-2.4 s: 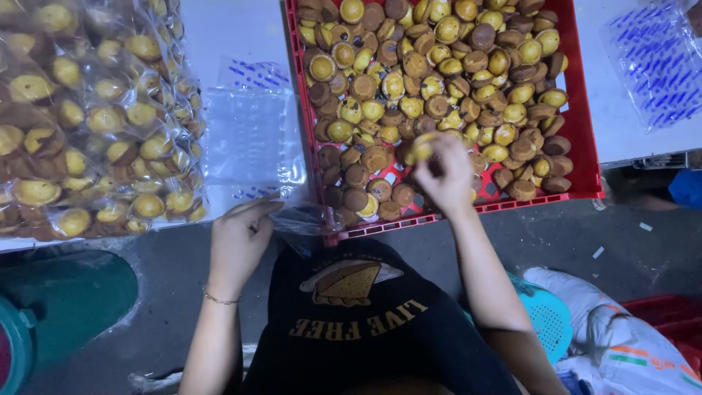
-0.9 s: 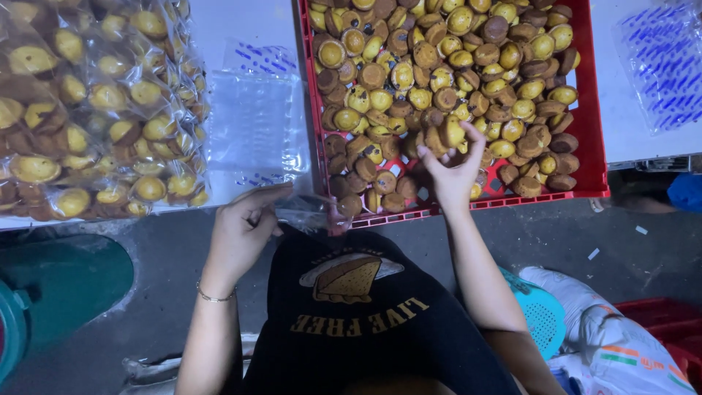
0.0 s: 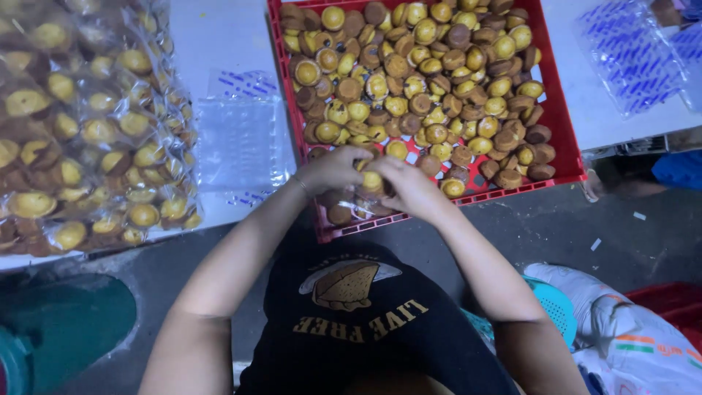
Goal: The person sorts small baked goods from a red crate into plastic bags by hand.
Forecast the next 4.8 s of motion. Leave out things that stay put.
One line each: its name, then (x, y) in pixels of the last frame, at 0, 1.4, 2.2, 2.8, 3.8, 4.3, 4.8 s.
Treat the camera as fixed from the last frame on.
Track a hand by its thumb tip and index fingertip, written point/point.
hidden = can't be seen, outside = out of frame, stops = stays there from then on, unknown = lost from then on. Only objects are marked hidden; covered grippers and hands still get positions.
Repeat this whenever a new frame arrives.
clear plastic bag: (356, 197) (378, 181) (383, 170) (380, 177) (271, 100) outside hidden
handful of small round cakes: (371, 179) (374, 181) (375, 164) (370, 171) hidden hidden hidden
left hand: (364, 184)/(377, 161) (366, 186)/(385, 146) (362, 183)/(386, 140) (348, 182)/(377, 139) (264, 89)/(273, 82) outside unknown
right hand: (380, 201)/(367, 167) (466, 63)/(481, 52) (424, 161)/(420, 160) (411, 185)/(412, 169) (287, 109)/(276, 97) unknown

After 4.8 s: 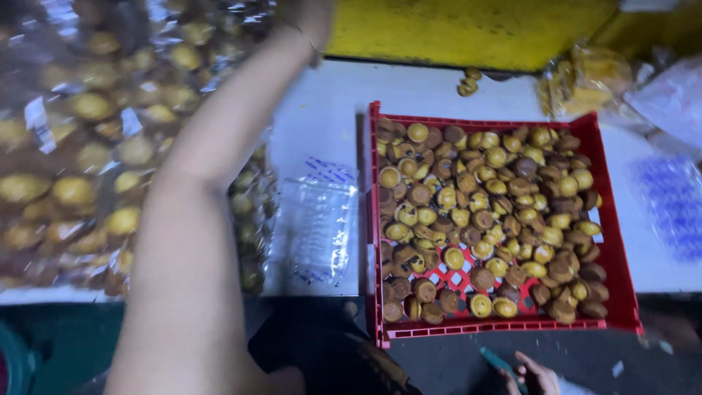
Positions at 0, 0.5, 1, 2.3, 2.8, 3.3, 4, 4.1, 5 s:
clear plastic bag: (315, 230) (321, 218) (392, 294) (366, 375) (420, 362) (426, 360) (414, 304) (435, 302) (413, 352)
handful of small round cakes: hidden hidden hidden (454, 256) (454, 290) (428, 285) (458, 313) (457, 320) (449, 394)
right hand: (506, 364)/(516, 351) (462, 300)/(457, 290) (377, 344)/(377, 330) (445, 267)/(449, 249) (453, 305)/(444, 288) (435, 295)/(422, 280) (476, 323)/(449, 300) (475, 320)/(437, 306) (451, 250)/(447, 245)

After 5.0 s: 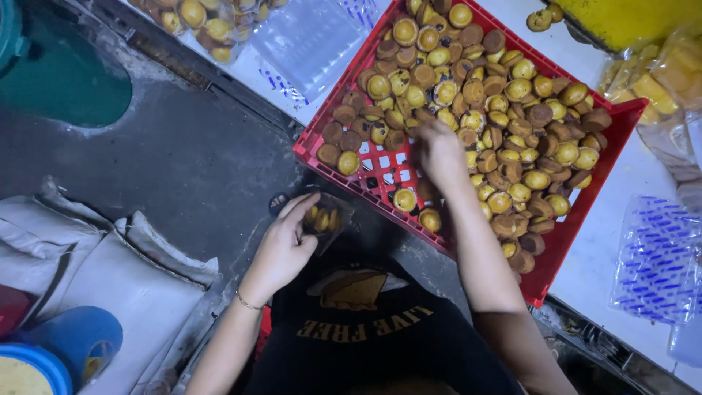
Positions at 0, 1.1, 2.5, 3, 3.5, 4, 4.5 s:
clear plastic bag: (325, 219) (318, 209) outside hidden hidden hidden hidden
clear plastic bag: hidden hidden hidden hidden outside (319, 51) (428, 181)
handful of small round cakes: (322, 219) (309, 207) outside hidden hidden hidden hidden
left hand: (306, 244)/(320, 200) (308, 225)/(323, 171) outside outside outside (309, 71)/(315, 74) (416, 173)/(422, 173)
right hand: (415, 147)/(414, 140) (324, 211)/(313, 202) outside unknown

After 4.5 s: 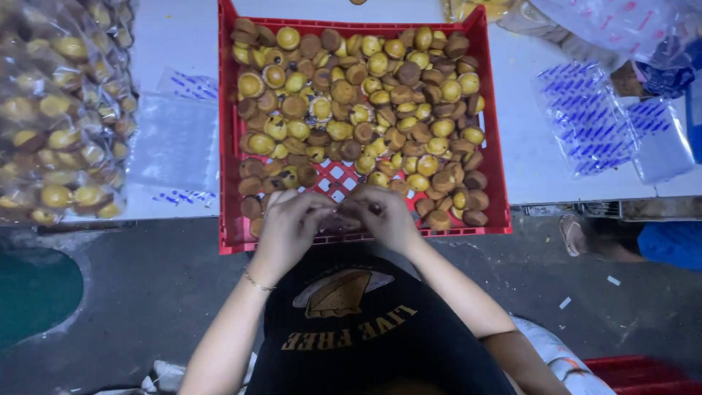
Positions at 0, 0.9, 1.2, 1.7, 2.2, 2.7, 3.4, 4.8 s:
clear plastic bag: (335, 219) (328, 222) (319, 219) (301, 205) (294, 187) (306, 181) (352, 141) (304, 89)
handful of small round cakes: hidden (435, 106) (432, 81) (400, 79) (338, 76) (315, 143) (344, 132) (274, 77)
left hand: (327, 211)/(332, 208) (296, 238)/(313, 232) (288, 231)/(307, 228) (270, 210)/(286, 208) (284, 175)/(297, 172) (326, 172)/(346, 153) (326, 148)/(355, 118) (293, 72)/(299, 79)
right hand: (341, 209)/(338, 205) (429, 115)/(441, 95) (425, 100)/(428, 80) (396, 106)/(405, 67) (333, 96)/(357, 64) (329, 176)/(324, 163) (444, 105)/(447, 97) (328, 97)/(322, 91)

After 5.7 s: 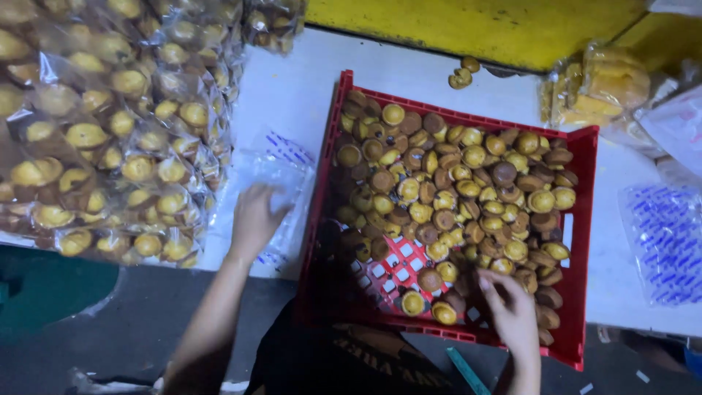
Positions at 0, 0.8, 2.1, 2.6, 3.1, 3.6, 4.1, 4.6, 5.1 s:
clear plastic bag: (267, 203) (470, 321) (366, 291) (358, 297) (384, 302) (434, 317) (446, 286) (462, 297) (456, 287)
handful of small round cakes: hidden hidden (457, 199) (406, 187) (473, 180) (495, 211) (432, 246) (435, 275) (432, 268)
left hand: (292, 205)/(284, 188) (426, 291)/(427, 288) (334, 273)/(349, 271) (329, 277)/(344, 283) (353, 287)/(361, 287) (399, 292)/(417, 291) (446, 277)/(463, 251) (417, 296)/(436, 256) (412, 289)/(436, 249)
right hand: (482, 283)/(478, 274) (445, 289)/(447, 289) (452, 198)/(461, 188) (400, 200)/(406, 178) (463, 195)/(471, 166) (476, 223)/(508, 199) (434, 271)/(429, 253) (460, 219)/(462, 212) (490, 213)/(489, 202)

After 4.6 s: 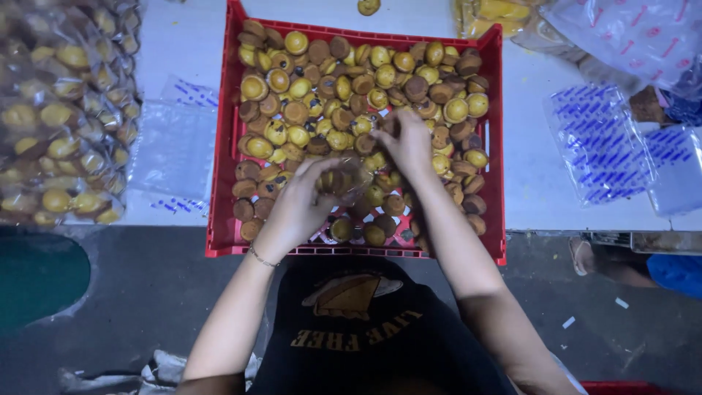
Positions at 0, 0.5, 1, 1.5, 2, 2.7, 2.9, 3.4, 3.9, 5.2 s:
clear plastic bag: (346, 183) (333, 169) (320, 172) (286, 139) (268, 140) (264, 141) (265, 139) outside outside outside
clear plastic bag: hidden hidden hidden hidden hidden hidden hidden (168, 136) (168, 136) (361, 222)
handful of small round cakes: (338, 181) (325, 168) (310, 164) (278, 134) (257, 133) hidden hidden hidden hidden hidden
small round yellow cake: (386, 128) (395, 132) (353, 136) (289, 141) (266, 141) (250, 129) (254, 131) hidden hidden hidden
left hand: (323, 204)/(337, 162) (306, 190)/(327, 149) (302, 180)/(328, 142) (270, 156)/(295, 109) (252, 151)/(286, 106) (248, 130)/(278, 121) (260, 139)/(273, 119) outside (186, 107)/(174, 92) (358, 211)/(357, 206)
right hand: (377, 137)/(377, 129) (404, 125)/(400, 114) (324, 177)/(322, 183) (377, 127)/(380, 117) (396, 124)/(409, 122) (275, 153)/(286, 148) (277, 149)/(284, 149) (364, 194)/(363, 188) (421, 194)/(415, 204) (377, 212)/(379, 222)

